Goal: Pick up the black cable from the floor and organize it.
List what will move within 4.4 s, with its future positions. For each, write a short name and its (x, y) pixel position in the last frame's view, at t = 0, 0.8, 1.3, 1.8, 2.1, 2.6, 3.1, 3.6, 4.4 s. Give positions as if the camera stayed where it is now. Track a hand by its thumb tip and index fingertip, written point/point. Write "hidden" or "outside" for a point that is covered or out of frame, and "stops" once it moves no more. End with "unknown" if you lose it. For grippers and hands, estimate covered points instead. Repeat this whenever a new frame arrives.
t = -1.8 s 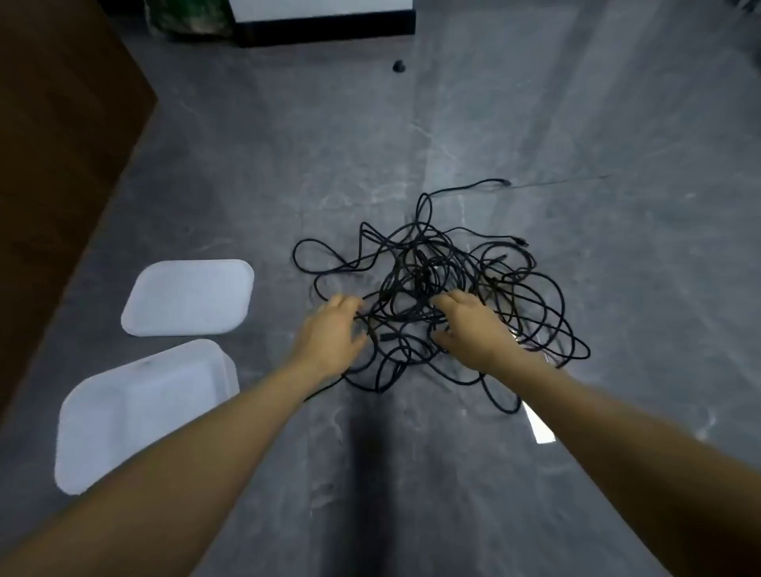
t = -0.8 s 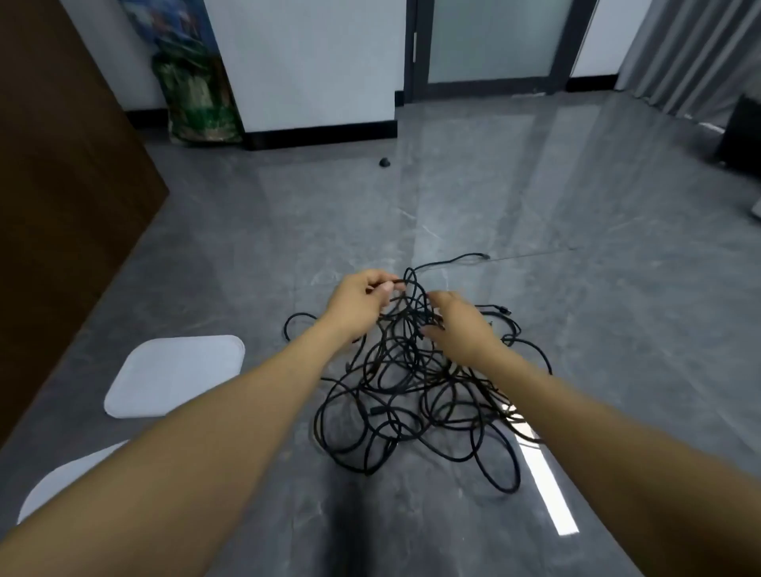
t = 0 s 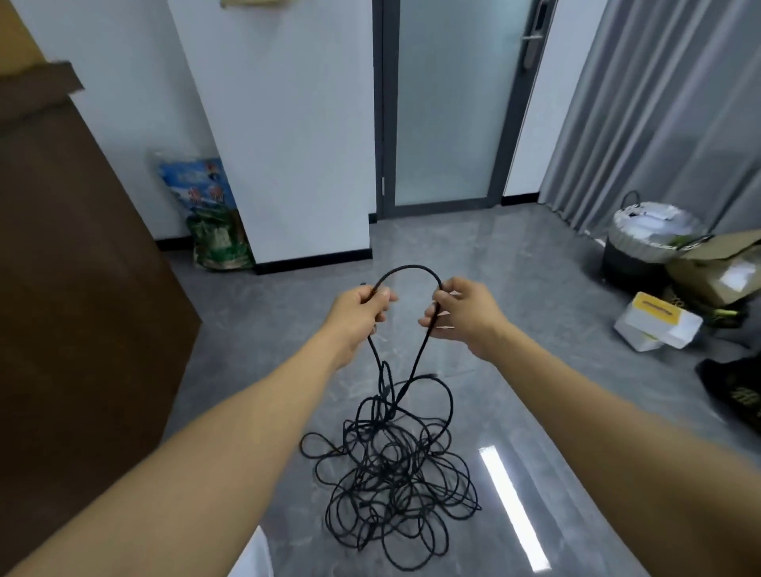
black USB cable: (404, 345) (521, 169) (505, 68) (406, 39) (413, 49) (390, 106) (444, 141) (507, 126) (496, 101)
left hand: (386, 291)/(397, 300) (526, 132)/(530, 142) outside/(513, 8) outside outside outside outside (506, 69)/(502, 80) outside
right hand: (440, 297)/(437, 302) outside outside outside outside outside outside/(465, 6) outside (649, 95)/(684, 75)

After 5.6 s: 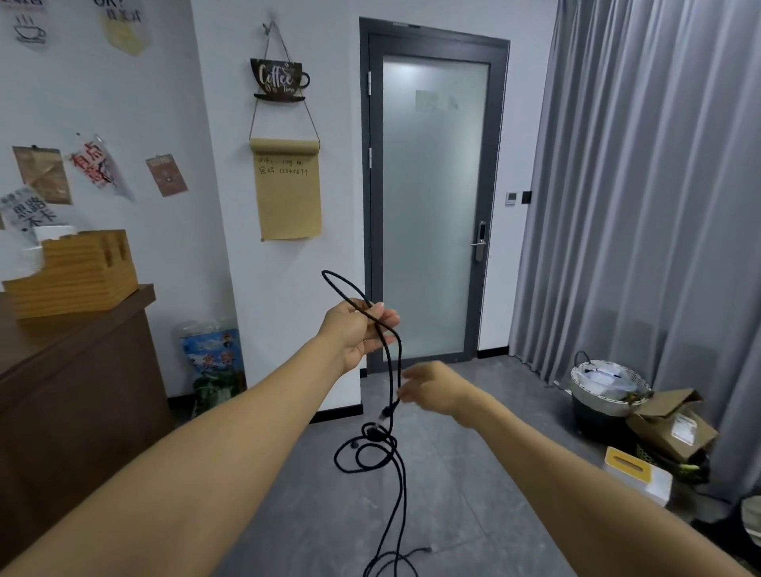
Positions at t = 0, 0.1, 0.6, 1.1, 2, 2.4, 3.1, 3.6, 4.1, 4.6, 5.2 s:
black USB cable: (386, 416) (388, 424) (423, 408) (449, 420) (444, 393) (446, 388) (500, 397) (454, 410) (437, 417) (463, 384) (452, 417)
left hand: (381, 308)/(380, 308) (383, 306)/(382, 306) (318, 351)/(323, 342) (439, 359)/(445, 382) (395, 380)/(394, 365) (350, 363)/(353, 361) (278, 388)/(291, 380) (375, 384)/(376, 379) (412, 429)/(425, 393) (401, 397)/(400, 401) (442, 345)/(444, 367)
right hand: (408, 396)/(403, 380) (402, 433)/(394, 412) (437, 416)/(438, 428) (442, 392)/(443, 404) (475, 348)/(472, 362) (502, 355)/(499, 353) (582, 370)/(577, 363) (505, 359)/(501, 363) (475, 340)/(474, 353) (500, 330)/(500, 336) (464, 331)/(469, 346)

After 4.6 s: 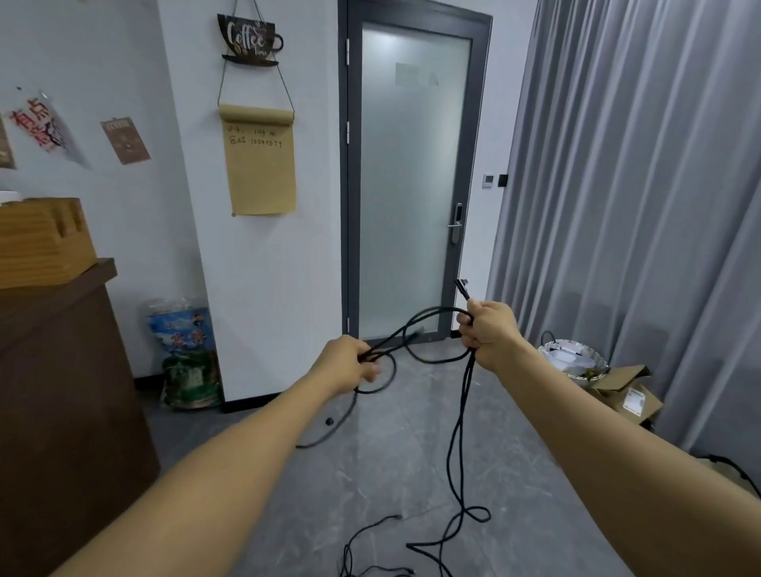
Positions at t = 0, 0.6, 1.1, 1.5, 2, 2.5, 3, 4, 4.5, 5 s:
black USB cable: (434, 357) (422, 388) (387, 390) (367, 403) (400, 425) (404, 303) (383, 289) (396, 293) (396, 339) (404, 340)
left hand: (374, 370)/(373, 374) (414, 318)/(416, 340) (384, 343)/(371, 335) (349, 348)/(345, 334) (377, 315)/(375, 308) (327, 305)/(328, 329) (374, 272)/(370, 299) (311, 296)/(307, 321) (332, 295)/(345, 310) (392, 302)/(399, 324)
right hand: (472, 305)/(471, 310) (437, 306)/(440, 320) (457, 324)/(446, 339) (472, 304)/(462, 311) (433, 335)/(422, 320) (490, 294)/(475, 311) (388, 270)/(388, 300) (456, 274)/(447, 283) (411, 332)/(413, 339) (396, 301)/(408, 305)

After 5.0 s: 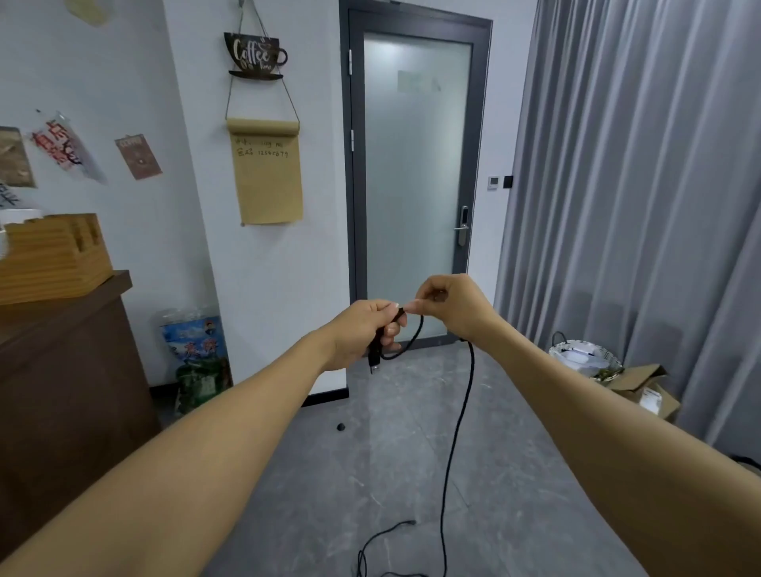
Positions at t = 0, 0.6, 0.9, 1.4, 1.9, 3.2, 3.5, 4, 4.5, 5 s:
black USB cable: (410, 341) (411, 342) (411, 334) (386, 318) (362, 301) (356, 317) (337, 309) (384, 326) (398, 347) (402, 343)
left hand: (398, 305)/(405, 326) (401, 298)/(405, 321) (395, 297)/(399, 313) (353, 292)/(357, 304) (322, 280)/(327, 287) (336, 288)/(336, 304) (312, 286)/(321, 301) (376, 295)/(386, 316) (397, 307)/(401, 333) (392, 303)/(392, 323)
right hand: (402, 304)/(413, 307) (408, 290)/(408, 320) (414, 277)/(413, 308) (427, 304)/(425, 320) (440, 334)/(432, 342) (461, 309)/(467, 322) (462, 321)/(461, 325) (388, 325)/(397, 328) (403, 316)/(406, 317) (416, 293)/(418, 309)

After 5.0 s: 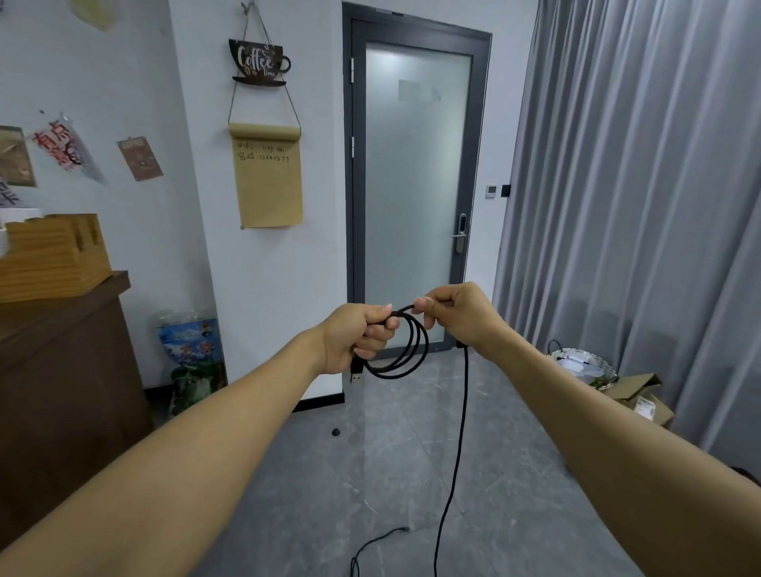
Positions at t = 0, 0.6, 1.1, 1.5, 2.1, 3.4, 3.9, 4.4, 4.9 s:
black USB cable: (398, 345) (328, 318) (345, 323) (382, 337) (404, 343) (336, 308) (385, 330) (399, 340) (388, 325)
left hand: (389, 306)/(389, 326) (309, 292)/(302, 300) (329, 294)/(331, 304) (373, 305)/(378, 323) (395, 300)/(396, 323) (315, 278)/(320, 295) (370, 291)/(379, 312) (395, 298)/(390, 323) (392, 283)/(370, 302)
right hand: (413, 296)/(415, 312) (467, 321)/(469, 335) (387, 327)/(387, 332) (386, 293)/(386, 300) (405, 292)/(408, 301) (418, 343)/(412, 357) (369, 303)/(383, 312) (409, 329)/(413, 314) (395, 298)/(398, 321)

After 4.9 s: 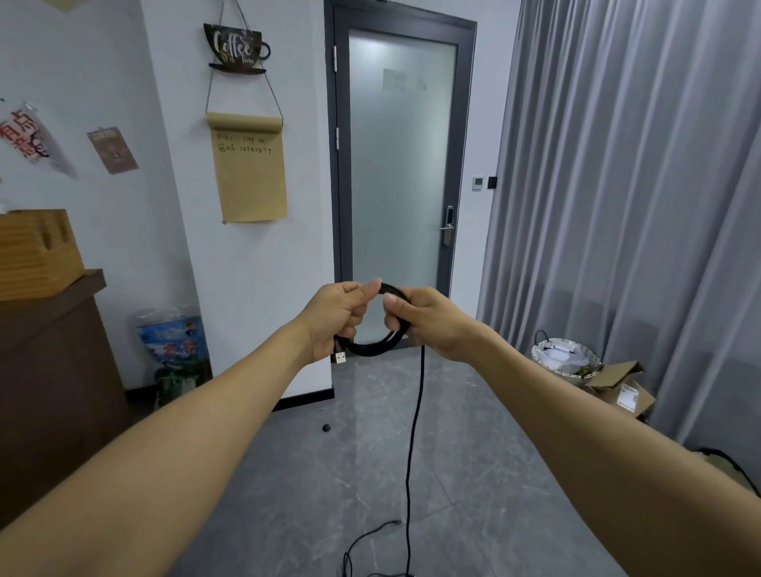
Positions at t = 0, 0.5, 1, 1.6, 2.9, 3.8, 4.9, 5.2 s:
black USB cable: (376, 324) (366, 325) (301, 306) (366, 318) (334, 318) (332, 335) (378, 336) (363, 357)
left hand: (379, 279)/(356, 300) (354, 281)/(349, 308) (273, 272)/(295, 301) (350, 277)/(362, 306) (319, 288)/(320, 303) (323, 296)/(318, 312) (367, 285)/(370, 310) (371, 311)/(361, 332)
right hand: (382, 294)/(386, 319) (387, 299)/(388, 321) (427, 311)/(424, 317) (360, 299)/(366, 313) (364, 323)/(365, 328) (419, 307)/(424, 320) (367, 295)/(370, 299) (381, 313)/(388, 319)

